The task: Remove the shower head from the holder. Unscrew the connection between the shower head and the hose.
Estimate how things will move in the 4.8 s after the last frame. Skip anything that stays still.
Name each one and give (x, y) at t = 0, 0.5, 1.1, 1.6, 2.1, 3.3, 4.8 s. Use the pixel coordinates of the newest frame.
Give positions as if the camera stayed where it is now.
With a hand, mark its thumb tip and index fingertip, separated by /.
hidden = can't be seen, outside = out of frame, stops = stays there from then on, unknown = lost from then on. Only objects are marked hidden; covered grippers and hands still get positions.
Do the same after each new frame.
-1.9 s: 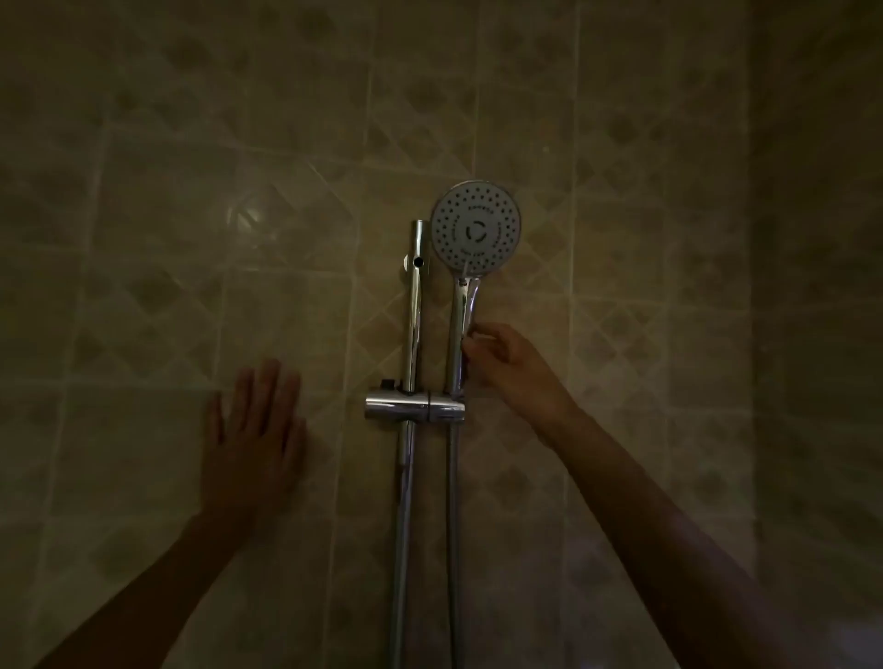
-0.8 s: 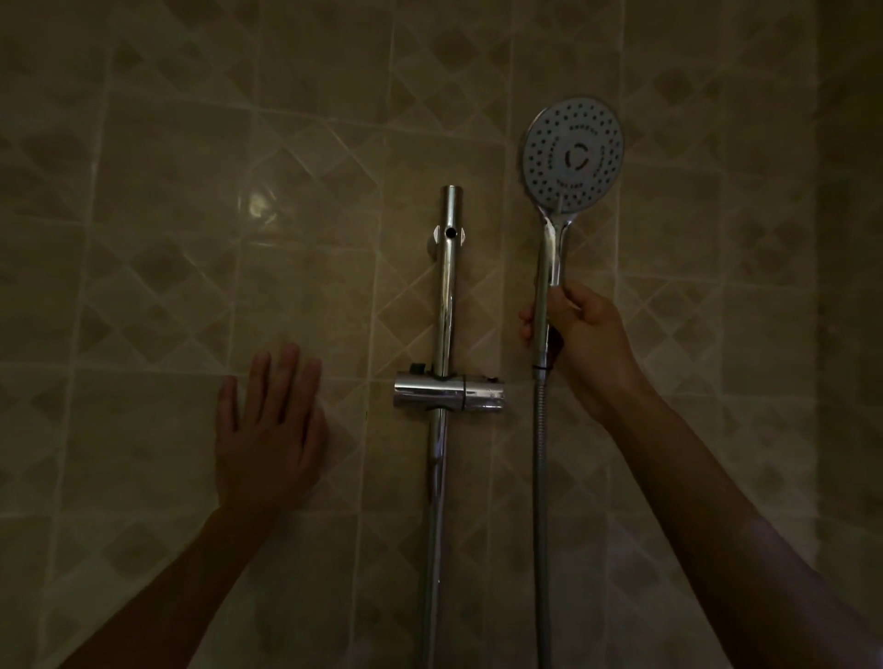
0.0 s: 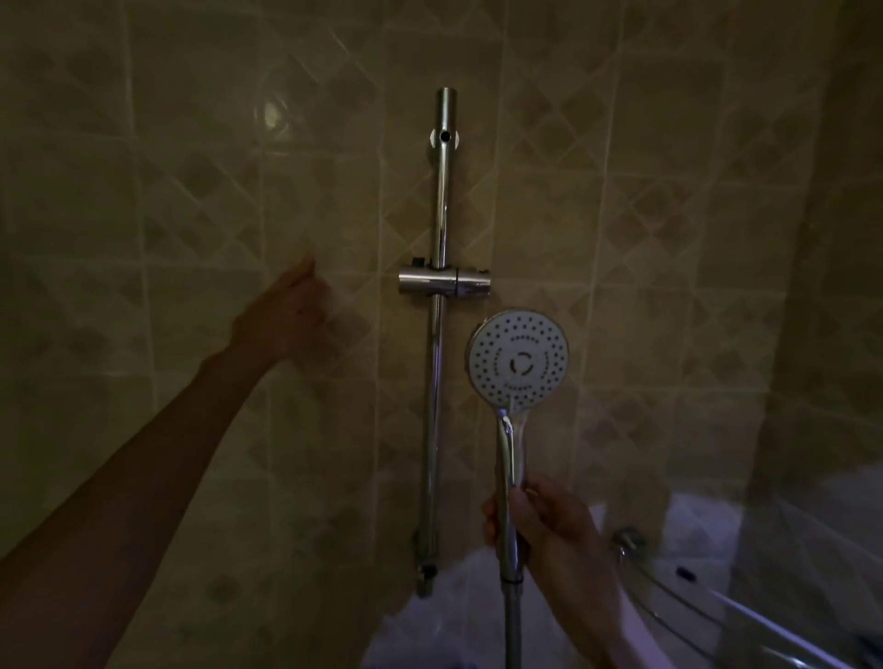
chrome handheld shower head: (513, 407) (461, 540) (384, 665) (383, 646) outside outside outside
flexible metal shower hose: (513, 628) outside outside outside outside outside outside
left hand: (261, 262)/(235, 222) (364, 568)/(382, 569) outside (405, 661)/outside outside outside outside
right hand: (508, 492)/(496, 504) (463, 637)/(445, 660) outside outside outside outside outside

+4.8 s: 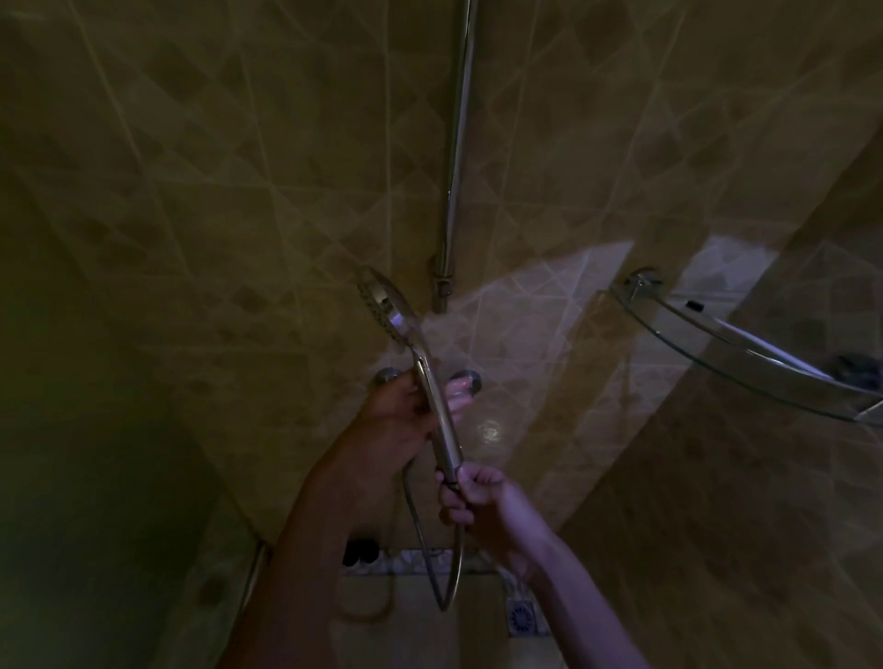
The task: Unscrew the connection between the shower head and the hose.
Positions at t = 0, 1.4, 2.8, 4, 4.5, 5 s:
chrome handheld shower head: (417, 350) (407, 345) (447, 334) (408, 328) (451, 324) (435, 331)
flexible metal shower hose: (447, 603) (451, 580) (452, 583) (453, 574) (459, 575) (466, 578)
left hand: (462, 422)/(452, 370) (458, 387)/(444, 373) (467, 398)/(465, 361) (471, 401)/(448, 359) (472, 407)/(470, 379) (489, 403)/(477, 360)
right hand: (448, 485)/(450, 482) (437, 478)/(437, 491) (450, 467)/(433, 475) (446, 469)/(438, 474) (458, 462)/(440, 467) (458, 471)/(447, 478)

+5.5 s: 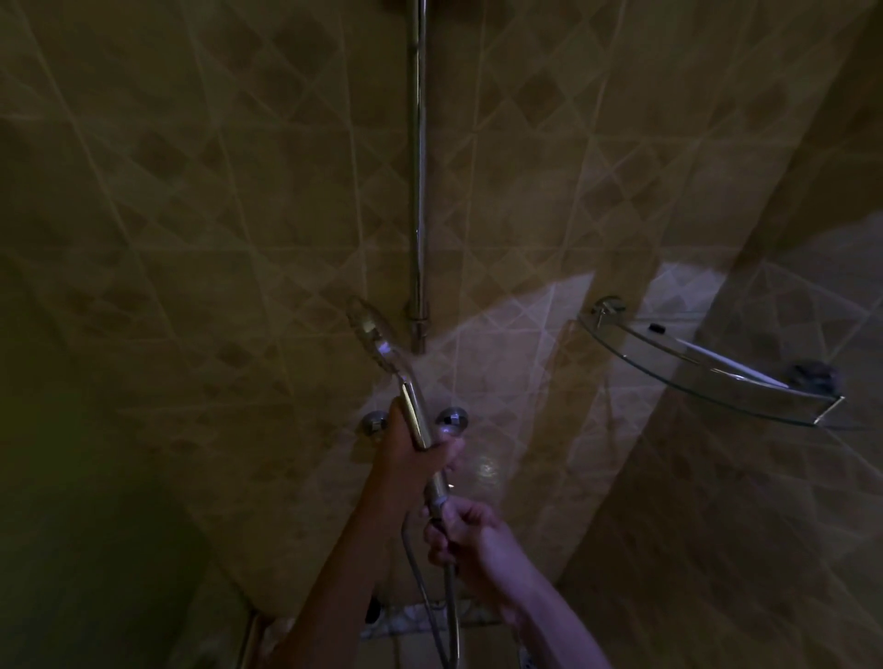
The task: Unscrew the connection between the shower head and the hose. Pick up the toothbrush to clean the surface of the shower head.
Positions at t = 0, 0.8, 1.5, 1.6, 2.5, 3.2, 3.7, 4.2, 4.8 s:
chrome handheld shower head: (402, 375) (405, 376) (415, 362) (409, 365) (405, 366) (433, 360) (431, 353) (399, 307) (341, 195)
flexible metal shower hose: (454, 621) (453, 622) (460, 604) (461, 603) (458, 607) (479, 591) (484, 534) (511, 469) (539, 257)
left hand: (460, 441)/(432, 421) (467, 440)/(442, 414) (464, 439)/(445, 393) (464, 434)/(441, 398) (464, 433)/(441, 400) (446, 418)/(447, 404) (446, 409)/(452, 402) (423, 367)/(431, 354) (371, 262)/(373, 236)
right hand: (437, 504)/(424, 518) (439, 511)/(426, 522) (448, 494)/(434, 504) (447, 496)/(432, 506) (446, 494)/(437, 503) (465, 483)/(450, 485) (482, 423)/(468, 416) (515, 348)/(501, 337) (563, 93)/(544, 93)

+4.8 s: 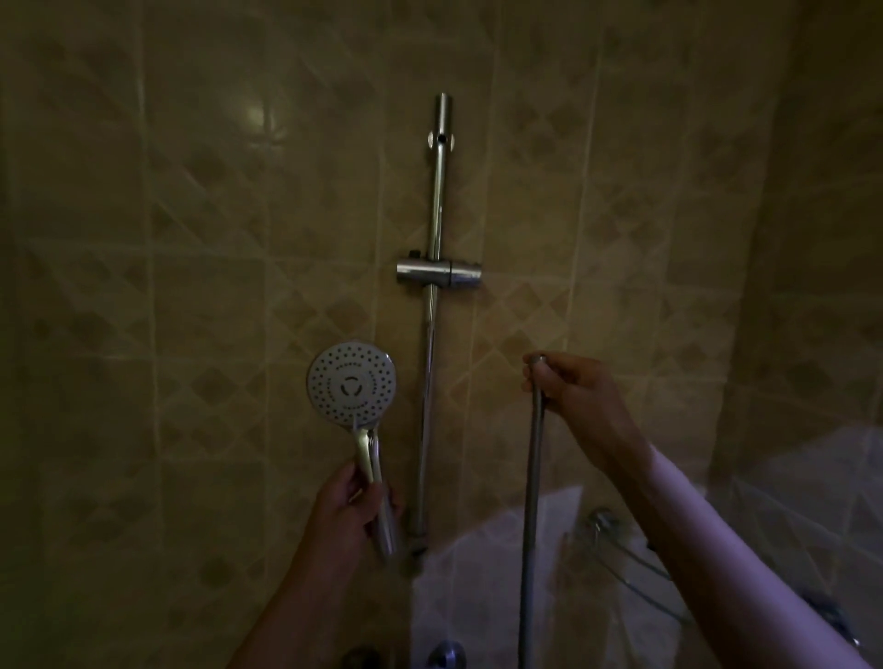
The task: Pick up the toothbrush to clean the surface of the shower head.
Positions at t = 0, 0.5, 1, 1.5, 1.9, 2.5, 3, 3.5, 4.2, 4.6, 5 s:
chrome handheld shower head: (363, 429) (339, 391) (351, 389) (367, 398) (385, 409) (455, 492) (524, 629) outside outside outside outside
flexible metal shower hose: (531, 517) (497, 417) (472, 421) (469, 440) (467, 450) (479, 538) stops
white toothbrush with dark bristles: (702, 596) (702, 596) (702, 596) (702, 596) (702, 596) (702, 596) (702, 596) (708, 576) (701, 559) outside outside
left hand: (382, 488)/(386, 464) (360, 448)/(364, 436) (371, 444)/(375, 437) (389, 457)/(394, 445) (404, 466)/(409, 455) (467, 561)/(470, 549) outside outside outside outside outside
right hand: (536, 368)/(523, 368) (498, 232)/(491, 234) (466, 237)/(466, 244) (470, 260)/(464, 262) (473, 272)/(469, 261) (612, 422)/(592, 426) (753, 585)/(747, 602) (723, 584)/(726, 581) (699, 578)/(700, 568) outside outside

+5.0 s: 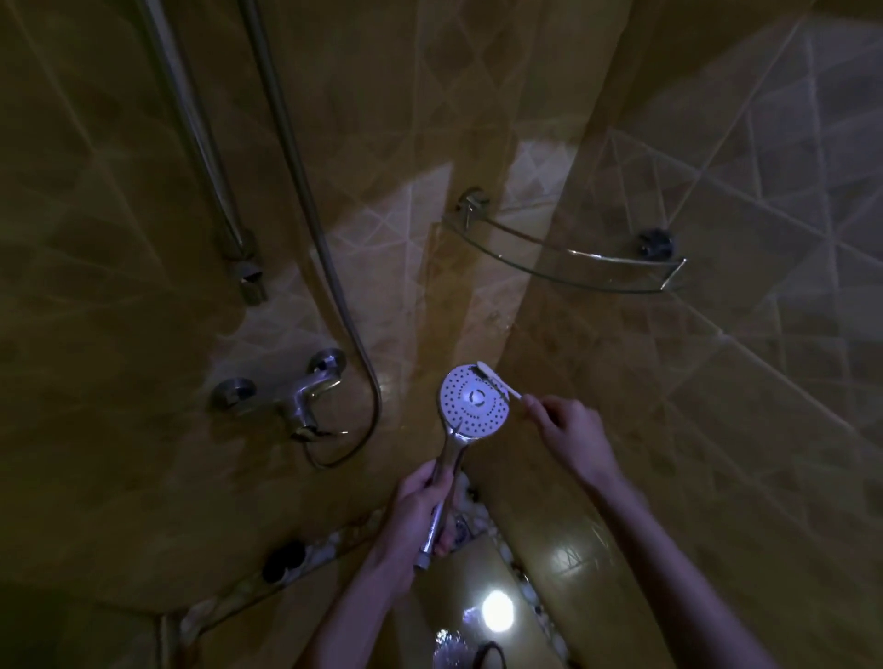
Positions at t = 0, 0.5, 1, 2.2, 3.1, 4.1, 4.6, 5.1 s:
chrome handheld shower head: (459, 437) (469, 458) (502, 455) (510, 446) (509, 457) (526, 452) (523, 451) (504, 448)
white toothbrush with dark bristles: (513, 392) (521, 408) (540, 410) (570, 409) (547, 428) (603, 393) (598, 423) (574, 471)
left hand: (452, 471)/(458, 491) (470, 489)/(474, 504) (507, 485)/(509, 504) (514, 480)/(513, 494) (514, 489)/(515, 498) (527, 483)/(534, 478) (525, 478)/(532, 482) (506, 484)/(516, 492)
right hand: (526, 399)/(528, 421) (531, 402)/(547, 420) (533, 398)/(547, 418) (561, 403)/(559, 419) (541, 414)/(544, 424) (589, 396)/(590, 399) (588, 427)/(576, 428) (558, 459)/(565, 479)

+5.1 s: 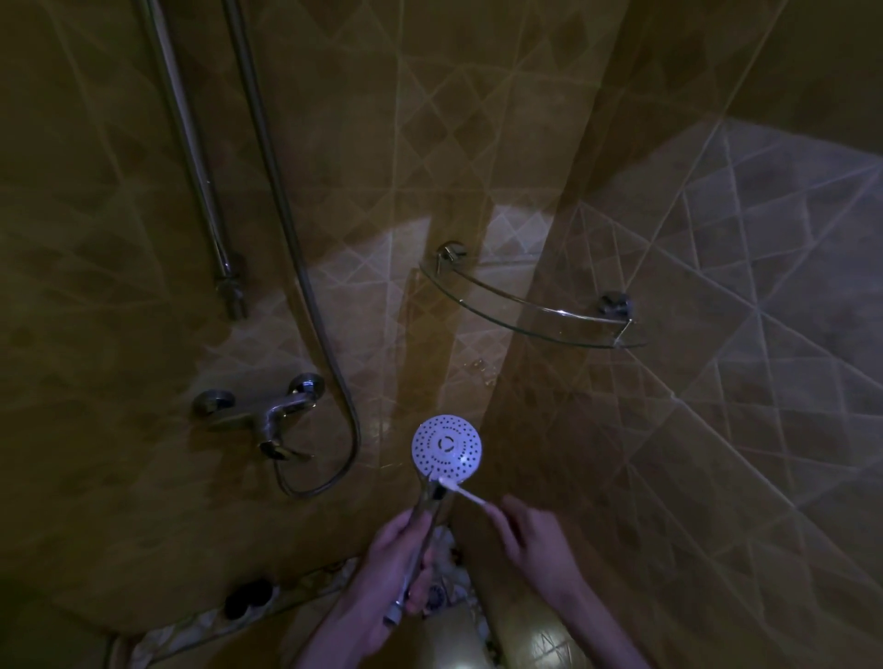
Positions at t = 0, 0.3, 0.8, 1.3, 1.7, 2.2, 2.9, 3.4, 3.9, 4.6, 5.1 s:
chrome handheld shower head: (437, 480) (441, 491) (435, 486) (438, 492) (438, 487) (438, 498) (434, 511) (428, 514) (430, 517) (421, 516) (417, 514)
white toothbrush with dark bristles: (473, 498) (502, 460) (492, 468) (485, 495) (478, 480) (457, 488) (452, 484) (459, 475) (460, 465) (445, 467) (436, 501)
left hand: (432, 516)/(442, 527) (435, 525)/(443, 532) (432, 522)/(443, 529) (437, 524)/(446, 535) (436, 520)/(443, 533) (436, 534)/(444, 549) (433, 547)/(435, 571) (428, 550)/(428, 572) (430, 553)/(427, 581) (420, 551)/(421, 574) (415, 550)/(418, 568)
right hand: (487, 498)/(498, 523) (550, 504)/(554, 478) (500, 487)/(490, 504) (493, 510)/(496, 538) (486, 492)/(492, 523) (467, 492)/(478, 507) (464, 484)/(486, 499) (472, 471)/(498, 497) (469, 464)/(498, 495) (453, 465)/(490, 492) (449, 501)/(473, 503)

